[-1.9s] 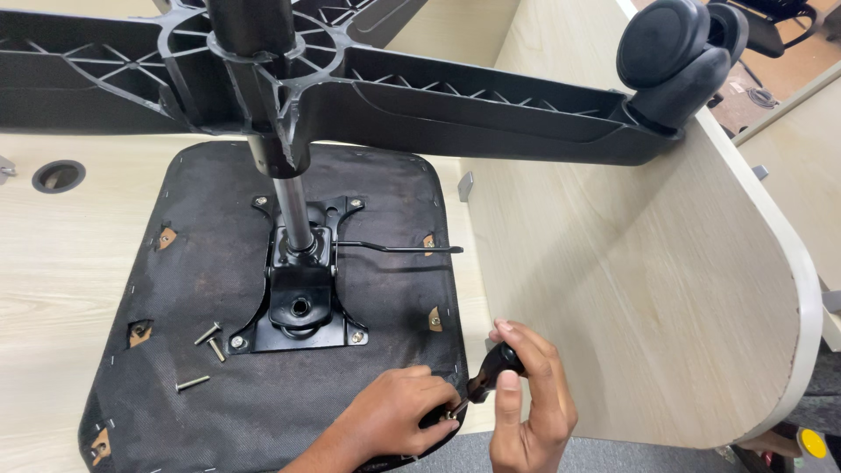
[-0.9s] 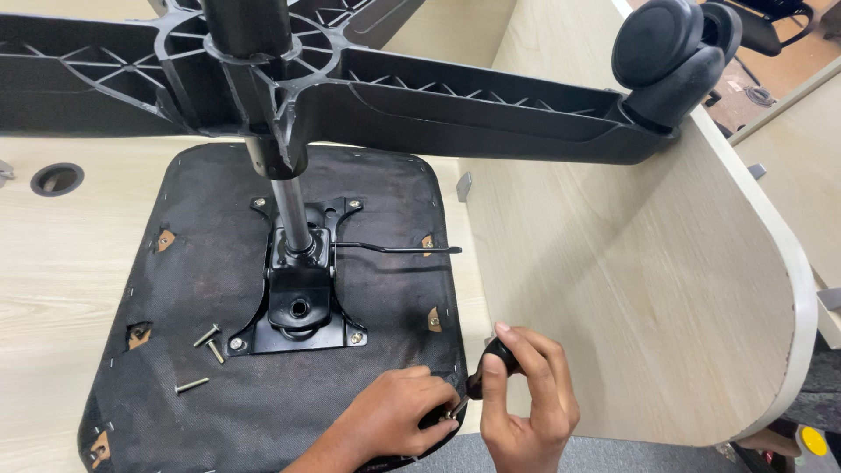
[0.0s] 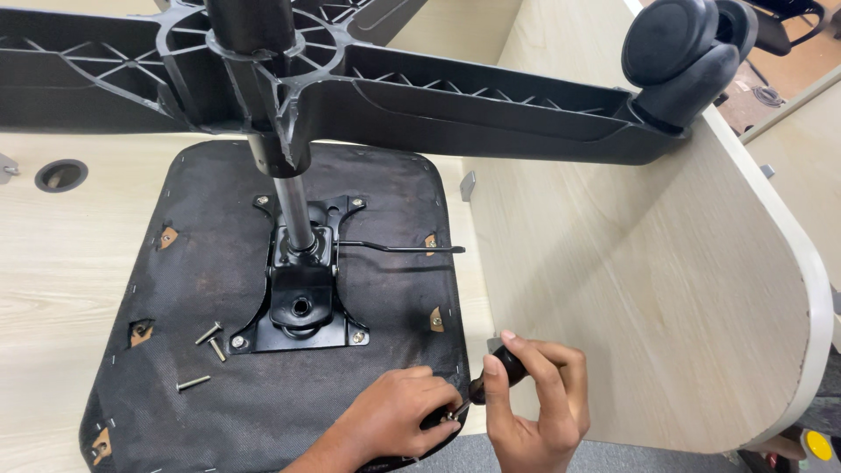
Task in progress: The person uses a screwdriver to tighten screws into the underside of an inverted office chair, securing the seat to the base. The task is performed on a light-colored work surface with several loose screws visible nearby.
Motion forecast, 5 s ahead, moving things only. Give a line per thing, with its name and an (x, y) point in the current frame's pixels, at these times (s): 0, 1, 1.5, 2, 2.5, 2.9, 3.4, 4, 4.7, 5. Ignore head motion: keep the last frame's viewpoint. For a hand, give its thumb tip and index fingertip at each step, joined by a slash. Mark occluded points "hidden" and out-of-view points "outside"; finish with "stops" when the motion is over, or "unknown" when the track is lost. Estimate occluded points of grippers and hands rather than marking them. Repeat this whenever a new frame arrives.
right hand: (490, 353)/(510, 333) (500, 365)/(513, 339) (513, 371)/(518, 342) (515, 371)/(508, 339) (508, 360)/(511, 335) (500, 366)/(509, 337) (488, 357)/(501, 338) (483, 364)/(510, 342) (486, 353)/(507, 333) (491, 354)/(512, 331)

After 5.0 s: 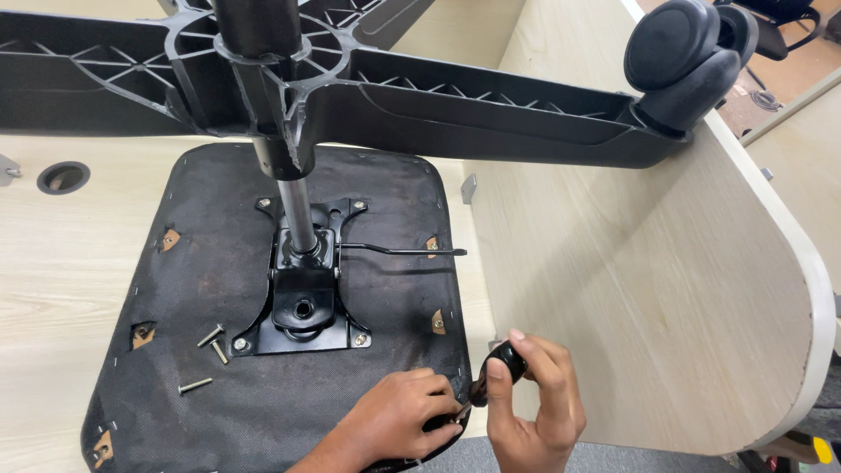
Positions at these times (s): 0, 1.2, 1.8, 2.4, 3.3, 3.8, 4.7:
right hand: (493, 356)/(513, 333) (515, 367)/(515, 338) (488, 352)/(510, 330) (510, 369)/(514, 340) (512, 364)/(510, 339) (496, 356)/(507, 328) (489, 353)/(504, 328)

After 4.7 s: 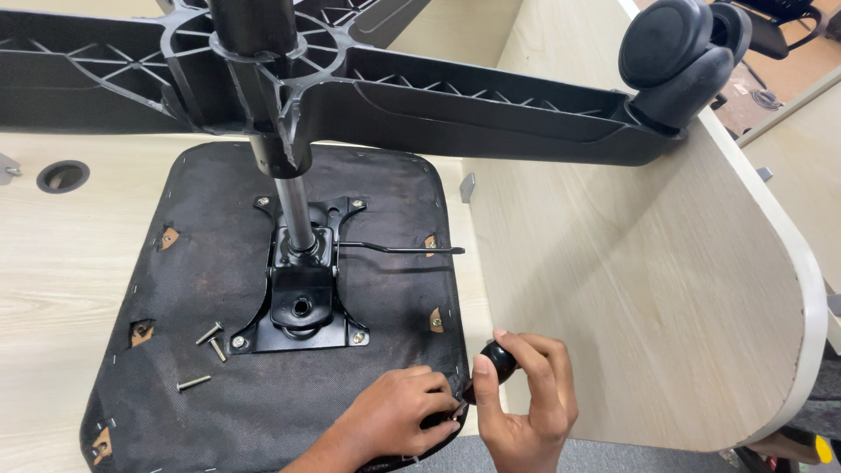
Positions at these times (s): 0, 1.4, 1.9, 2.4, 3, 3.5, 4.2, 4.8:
right hand: (486, 352)/(502, 327) (510, 363)/(504, 333) (513, 363)/(513, 337) (499, 352)/(509, 330) (490, 363)/(506, 337) (509, 366)/(506, 336) (484, 351)/(499, 331) (507, 365)/(507, 336)

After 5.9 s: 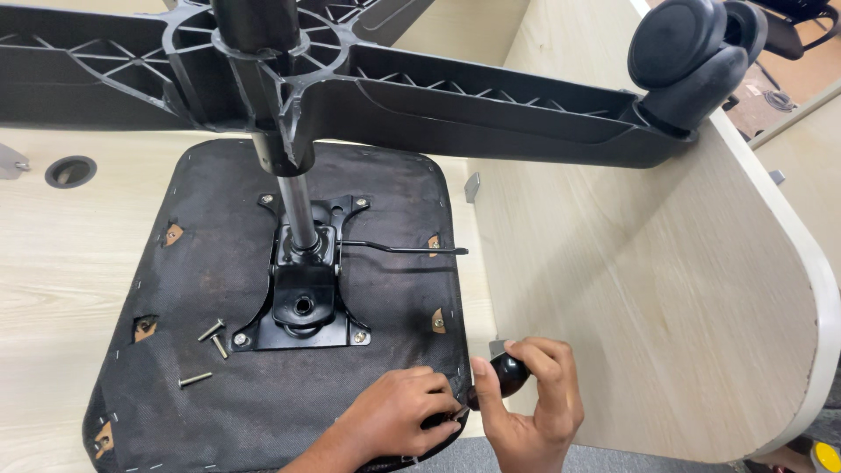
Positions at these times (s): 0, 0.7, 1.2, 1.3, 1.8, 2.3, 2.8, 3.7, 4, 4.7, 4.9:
right hand: (482, 356)/(512, 341) (495, 358)/(511, 337) (493, 350)/(517, 337) (504, 358)/(516, 338) (516, 369)/(510, 338) (514, 364)/(506, 339) (512, 362)/(510, 338) (489, 353)/(511, 339) (508, 358)/(512, 336) (502, 357)/(521, 345) (509, 359)/(535, 350)

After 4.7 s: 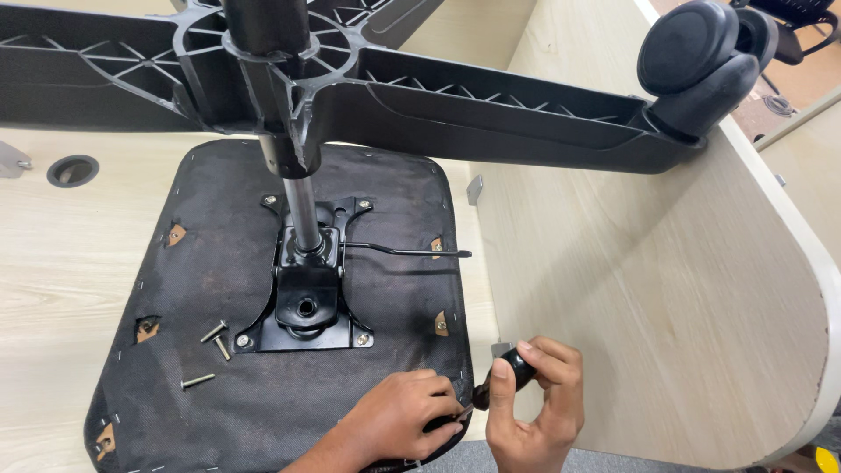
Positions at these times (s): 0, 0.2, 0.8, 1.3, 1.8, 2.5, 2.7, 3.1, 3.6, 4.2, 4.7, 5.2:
black-handled screwdriver: (499, 377) (504, 381) (500, 375) (501, 373) (501, 375) (489, 371) (483, 370) (498, 369) (476, 336) (433, 293) (323, 269) (260, 259)
left hand: (458, 430)/(453, 417) (458, 431)/(456, 417) (457, 431)/(455, 417) (457, 430)/(454, 417) (457, 430)/(453, 419) (459, 430)/(452, 416) (459, 431)/(450, 417) (460, 429)/(454, 416) (452, 425)/(451, 413) (308, 344)/(310, 334) (224, 341)/(220, 324) (222, 326)/(217, 319)
right hand: (506, 358)/(525, 346) (512, 360)/(538, 351) (529, 362)/(522, 332) (505, 352)/(524, 334) (502, 353)/(529, 341) (511, 353)/(504, 327) (496, 352)/(496, 330) (504, 348)/(521, 328) (462, 317)/(478, 308) (423, 277)/(433, 264) (294, 270)/(312, 251) (231, 262)/(254, 237)

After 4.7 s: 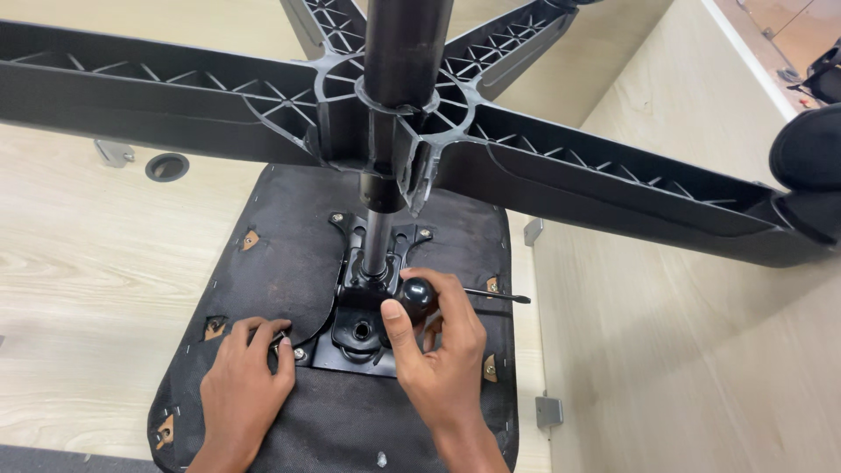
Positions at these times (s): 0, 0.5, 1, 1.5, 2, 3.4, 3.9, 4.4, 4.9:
black-handled screwdriver: (411, 302) (355, 283) (321, 256) (308, 230) (314, 218) (244, 182) (225, 184) stops
silver screw: (279, 338) (271, 319) (263, 301) (248, 253) (250, 241) (250, 224) stops
left hand: (286, 343)/(283, 326) (287, 329)/(282, 321) (260, 302)/(252, 285) (246, 260)/(239, 258) (253, 250)/(248, 244) (252, 225)/(247, 220) stops
right hand: (386, 300)/(402, 283) (330, 283)/(350, 260) (308, 260)/(335, 227) (283, 235)/(299, 214) (298, 216)/(317, 201) (241, 152)/(247, 165) (215, 148)/(226, 165) (213, 151)/(230, 165) (237, 147)/(245, 161)

